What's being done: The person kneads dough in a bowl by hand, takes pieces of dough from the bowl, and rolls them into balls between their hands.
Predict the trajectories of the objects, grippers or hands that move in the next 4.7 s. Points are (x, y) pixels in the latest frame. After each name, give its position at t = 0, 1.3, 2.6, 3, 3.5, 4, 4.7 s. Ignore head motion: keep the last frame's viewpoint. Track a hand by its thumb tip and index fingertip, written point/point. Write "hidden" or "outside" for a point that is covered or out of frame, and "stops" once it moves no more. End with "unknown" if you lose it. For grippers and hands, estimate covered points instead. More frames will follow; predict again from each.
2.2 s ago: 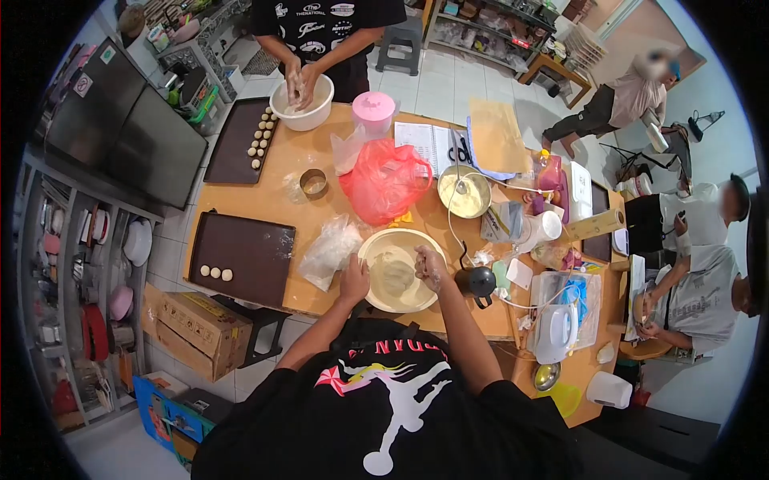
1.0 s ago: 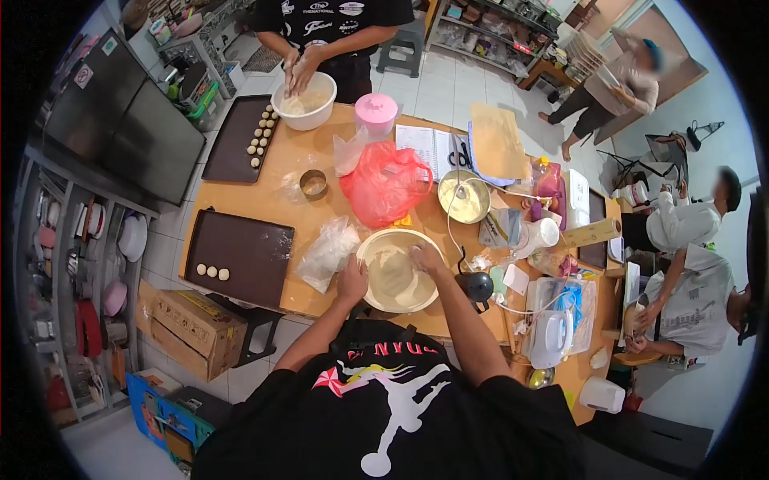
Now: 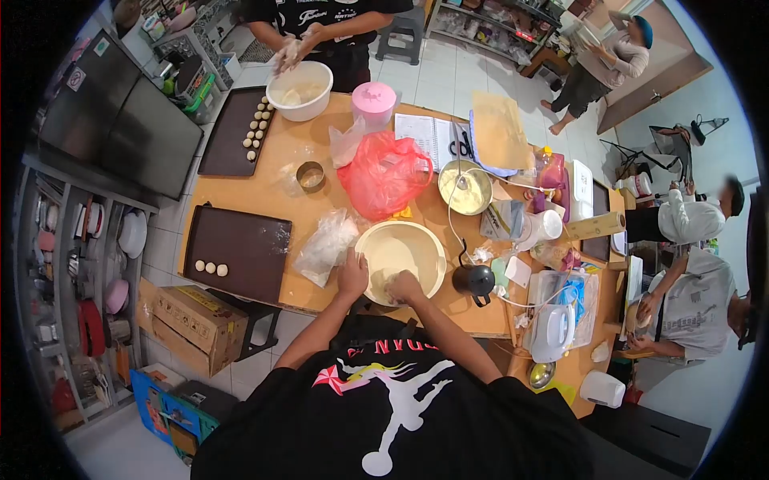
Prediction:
large lump of pale dough: (395, 286) (389, 268) (396, 259) (392, 261) (401, 281) (397, 267) (397, 272)
right hand: (388, 291)/(392, 289) (386, 277)/(394, 278) (407, 244)/(410, 239) (381, 260)/(385, 253) (391, 285)/(399, 276) (384, 261)/(393, 257) (408, 262)/(412, 256)

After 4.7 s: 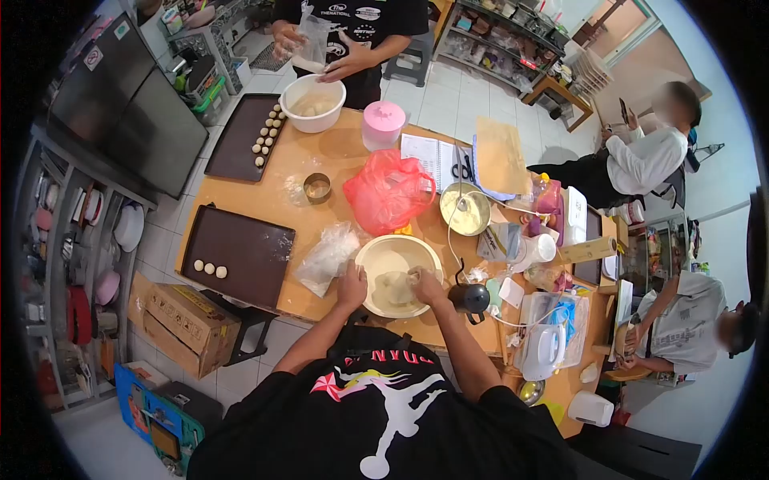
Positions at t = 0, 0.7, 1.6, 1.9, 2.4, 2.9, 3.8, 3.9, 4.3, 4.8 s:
small dough ball: hidden hidden hidden hidden hidden hidden hidden hidden (445, 251) (416, 253)
left hand: (363, 268)/(355, 265) (363, 269)/(355, 266) (394, 292)/(384, 269) (392, 294)/(381, 274) (392, 296)/(387, 276) (392, 293)/(388, 279) (394, 295)/(389, 280) (394, 295)/(390, 279) (395, 292)/(389, 266) (401, 253)/(401, 247)
right hand: (407, 278)/(411, 272) (382, 271)/(390, 272) (395, 283)/(393, 264) (393, 288)/(392, 272) (394, 286)/(398, 275) (402, 276)/(399, 282) (420, 271)/(417, 274) (428, 266)/(425, 270) (449, 248)/(445, 245) (432, 258)/(425, 251)

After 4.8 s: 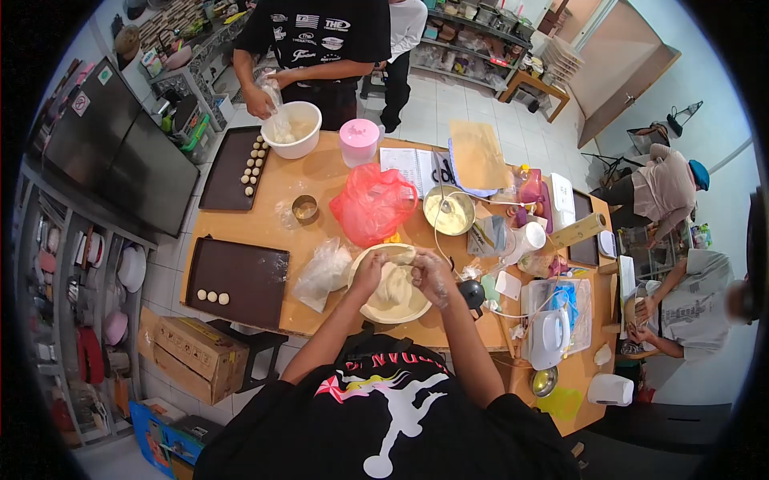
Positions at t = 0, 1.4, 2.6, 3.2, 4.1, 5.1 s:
small dough ball: (402, 257) hidden (395, 282) hidden hidden hidden
left hand: (389, 259)/(389, 254) (375, 245)/(407, 242) (367, 246)/(414, 252) (370, 235)/(423, 243) (390, 256)/(440, 265) (391, 261)/(434, 267)
right hand: (417, 258)/(409, 252) (374, 269)/(374, 241) (384, 271)/(395, 232) (365, 302)/(374, 255) (357, 301)/(372, 249) (383, 273)/(397, 236)

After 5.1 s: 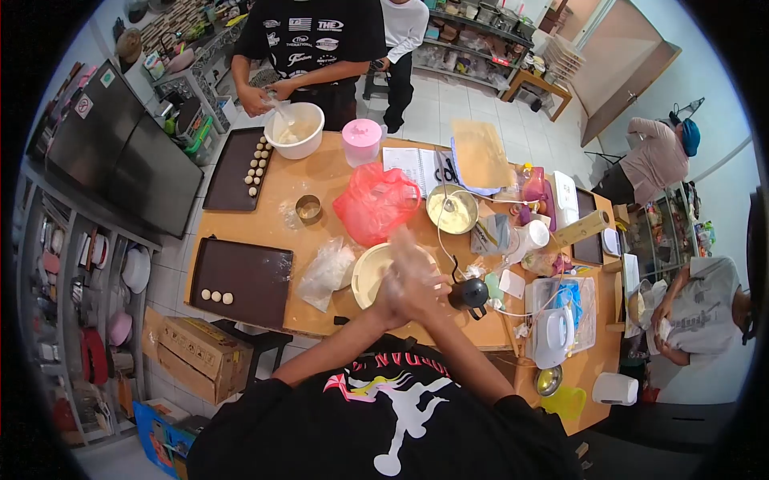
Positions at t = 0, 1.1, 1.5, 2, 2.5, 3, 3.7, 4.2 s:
left hand: (393, 259)/(437, 265) (378, 245)/(430, 254) (369, 238)/(428, 244) (372, 249)/(423, 251) (389, 244)/(418, 237) (373, 233)/(411, 221) (370, 258)/(388, 217) (418, 361)/(445, 278)
right hand: (385, 270)/(399, 233) (352, 303)/(359, 254) (358, 304)/(363, 255) (377, 285)/(382, 241) (387, 256)/(386, 219) (394, 272)/(414, 220) (407, 264)/(427, 212) (456, 240)/(406, 231)

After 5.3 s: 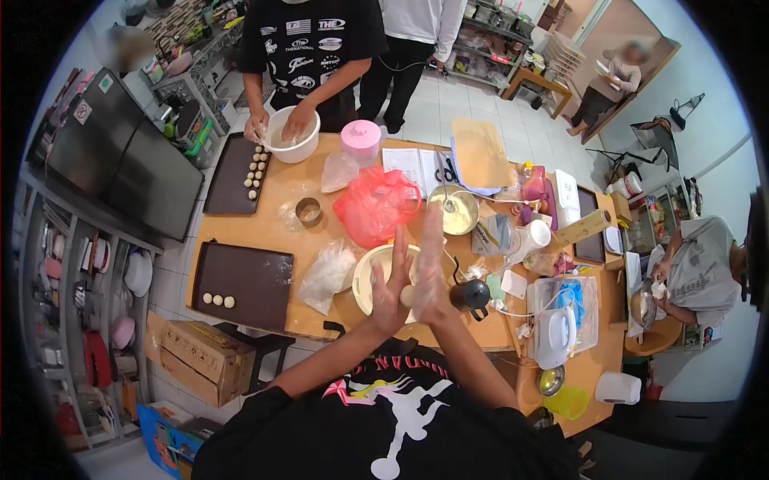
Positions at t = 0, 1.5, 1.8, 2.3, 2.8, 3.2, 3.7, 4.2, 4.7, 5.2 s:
small dough ball: (410, 295) (408, 282) (421, 282) (411, 281) (402, 281) (405, 286) (390, 283) hidden hidden hidden
left hand: (367, 270)/(399, 230) (377, 233)/(432, 228) (378, 244)/(422, 223) (378, 248)/(428, 241) (368, 238)/(426, 241) (378, 248)/(429, 253) (376, 244)/(411, 247) (384, 260)/(391, 258) (404, 292)/(394, 283) (406, 291)/(398, 280)
right hand: (400, 265)/(419, 206) (413, 248)/(417, 200) (422, 250)/(428, 212) (399, 261)/(398, 223) (396, 277)/(401, 238) (390, 275)/(400, 237) (443, 241)/(430, 226) (415, 274)/(416, 267) (404, 277)/(408, 277) (408, 281)/(410, 283)

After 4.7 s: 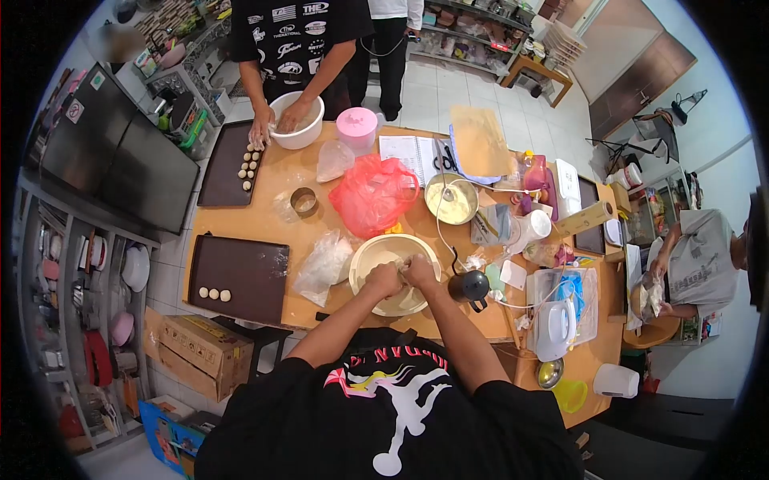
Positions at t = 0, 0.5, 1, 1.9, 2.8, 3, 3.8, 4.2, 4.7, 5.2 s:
large lump of pale dough: (400, 281) (400, 284) (398, 286) (395, 286) (390, 299) (390, 299) (390, 299) (390, 299) (390, 299) hidden
left hand: (402, 284)/(391, 274) (404, 282)/(396, 271) (402, 285)/(395, 267) (400, 282)/(392, 271) (383, 236)/(404, 233) (386, 237)/(406, 233) (374, 227)/(387, 230) (366, 220)/(388, 220) (392, 234)/(395, 215) (377, 221)/(404, 210)
right hand: (402, 268)/(406, 267) (406, 272)/(408, 274) (412, 269)/(410, 272) (408, 264)/(414, 264) (395, 269)/(396, 265) (390, 267)/(401, 264) (394, 272)/(398, 267) (399, 279)/(406, 279) (412, 249)/(412, 239) (394, 253)/(396, 219)

